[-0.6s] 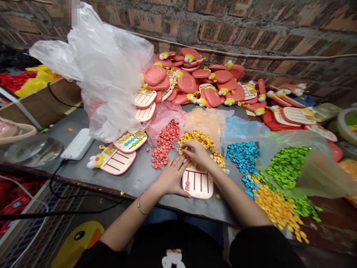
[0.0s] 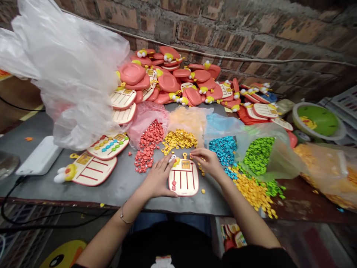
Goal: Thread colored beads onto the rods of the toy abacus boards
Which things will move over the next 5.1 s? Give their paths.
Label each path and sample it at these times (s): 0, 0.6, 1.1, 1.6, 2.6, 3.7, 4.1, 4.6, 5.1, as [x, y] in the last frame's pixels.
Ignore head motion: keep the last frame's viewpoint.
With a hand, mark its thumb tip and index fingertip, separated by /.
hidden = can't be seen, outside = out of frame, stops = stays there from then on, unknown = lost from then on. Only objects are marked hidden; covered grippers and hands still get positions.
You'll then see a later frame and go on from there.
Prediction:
red bead: [190, 155] [185, 168] [175, 179] stops
red bead: hidden hidden hidden [172, 148] [177, 174] stops
yellow bead: hidden hidden hidden hidden hidden [194, 162] [193, 165] [183, 188] [184, 189]
right hand: [191, 156]/[189, 156] [187, 170]/[185, 175] [171, 156]/[169, 155] [173, 151]/[172, 151] [178, 173]/[175, 170] [193, 162]/[192, 160] [195, 167]/[192, 169] [184, 183]/[184, 186] [194, 154]/[191, 155]

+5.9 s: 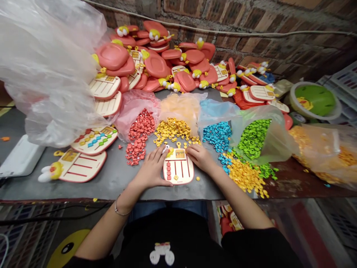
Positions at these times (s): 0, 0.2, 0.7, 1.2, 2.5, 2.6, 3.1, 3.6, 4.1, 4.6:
yellow bead: [186, 151] [186, 151] [188, 154] [187, 162] [177, 175] stops
yellow bead: hidden hidden hidden hidden [188, 156] [188, 157] [177, 169] stops
yellow bead: hidden hidden hidden hidden hidden hidden hidden [185, 142] [188, 153] [177, 166]
right hand: [187, 153]/[184, 156] [187, 154]/[184, 157] [190, 155]/[187, 157] [187, 164]/[187, 161] [188, 157]/[188, 160] [189, 159]/[189, 163] [178, 163]/[174, 156] [185, 142]/[182, 143] [188, 155]/[186, 159] [178, 164]/[175, 160]

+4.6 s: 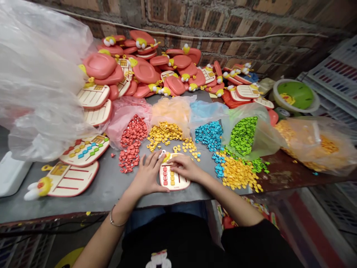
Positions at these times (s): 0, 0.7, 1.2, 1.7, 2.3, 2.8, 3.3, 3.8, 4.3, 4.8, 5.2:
blue bead: hidden [195, 152] [182, 152] [183, 156] [180, 181] stops
blue bead: hidden hidden hidden hidden hidden hidden [195, 149] [183, 164] [179, 177] stops
left hand: [170, 191]/[166, 154] [175, 191]/[175, 157] [179, 191]/[178, 159] stops
right hand: [172, 167]/[169, 163] [196, 152]/[196, 154] [182, 151]/[183, 154] [183, 158]/[180, 160] [181, 177]/[177, 172] [199, 142]/[194, 140] [197, 151]/[193, 150] [183, 163]/[183, 166] [192, 157]/[190, 156] [202, 143]/[197, 144] [198, 147]/[196, 146]

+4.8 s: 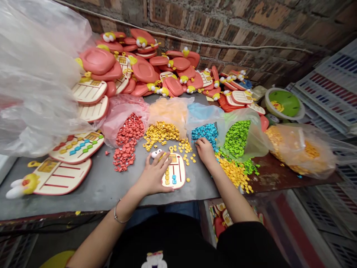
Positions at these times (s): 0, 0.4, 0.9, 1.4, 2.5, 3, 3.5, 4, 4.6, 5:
blue bead: hidden [194, 145] [179, 160] [174, 173] stops
blue bead: hidden hidden hidden hidden [179, 156] [178, 164] [174, 169] stops
green bead: hidden hidden hidden hidden hidden hidden hidden hidden [180, 157] [181, 181]
right hand: [197, 145]/[193, 146] [194, 148]/[192, 147] [179, 162]/[177, 165] [185, 158]/[184, 157] [181, 159]/[177, 161] [180, 165]/[177, 167] [192, 167]/[189, 159] [227, 148]/[223, 145] [178, 157]/[177, 159] [205, 158]/[204, 160]

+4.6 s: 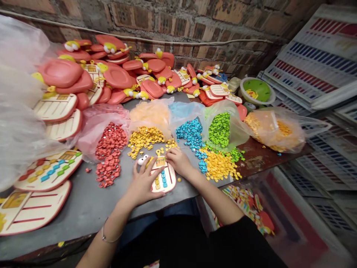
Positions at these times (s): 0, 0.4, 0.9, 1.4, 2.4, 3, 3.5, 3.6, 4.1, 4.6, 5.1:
green bead: [167, 159] [171, 183] stops
green bead: hidden hidden [209, 142] [164, 157] hidden [170, 178] stops
green bead: hidden hidden hidden hidden [167, 161] [169, 174] stops
green bead: hidden hidden hidden hidden hidden hidden hidden hidden [176, 158] [167, 158] [168, 170]
right hand: [165, 159]/[164, 161] [190, 155]/[190, 157] [209, 143]/[207, 142] [165, 159]/[159, 161] [166, 164]/[163, 160] [205, 140]/[201, 140] [204, 142]/[202, 140] [205, 141]/[202, 140] [178, 160]/[174, 159] [167, 160]/[165, 164] [169, 150]/[168, 151]

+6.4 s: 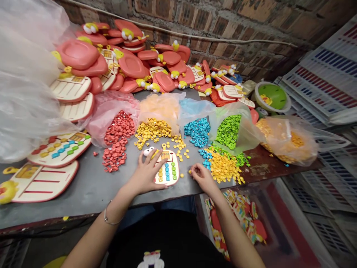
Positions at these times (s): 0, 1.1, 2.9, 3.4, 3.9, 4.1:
cream and red toy abacus board: [164, 168] [164, 168] [182, 185] hidden hidden hidden
yellow bead: [161, 179] [161, 179] [175, 197] hidden hidden hidden
yellow bead: [161, 174] [161, 174] [176, 192] hidden hidden hidden
yellow bead: [160, 170] [160, 170] [178, 186] hidden hidden hidden
blue bead: [168, 178] [168, 178] [183, 199] hidden hidden hidden
blue bead: [167, 173] [167, 173] [184, 193] hidden hidden hidden
blue bead: [167, 170] [167, 170] [185, 188] hidden hidden hidden
blue bead: [167, 165] [167, 165] [187, 183] hidden hidden hidden
green bead: [175, 177] [175, 177] [191, 202] hidden hidden hidden
green bead: [174, 173] [174, 173] [192, 196] hidden hidden hidden
green bead: [173, 168] [173, 168] [193, 190] hidden hidden hidden
green bead: [173, 165] [173, 165] [195, 185] hidden hidden hidden
left hand: [166, 187]/[168, 159] [167, 186]/[167, 159] [164, 192]/[167, 163] [160, 172]/[166, 157] [161, 170]/[166, 161] [160, 166]/[163, 159]

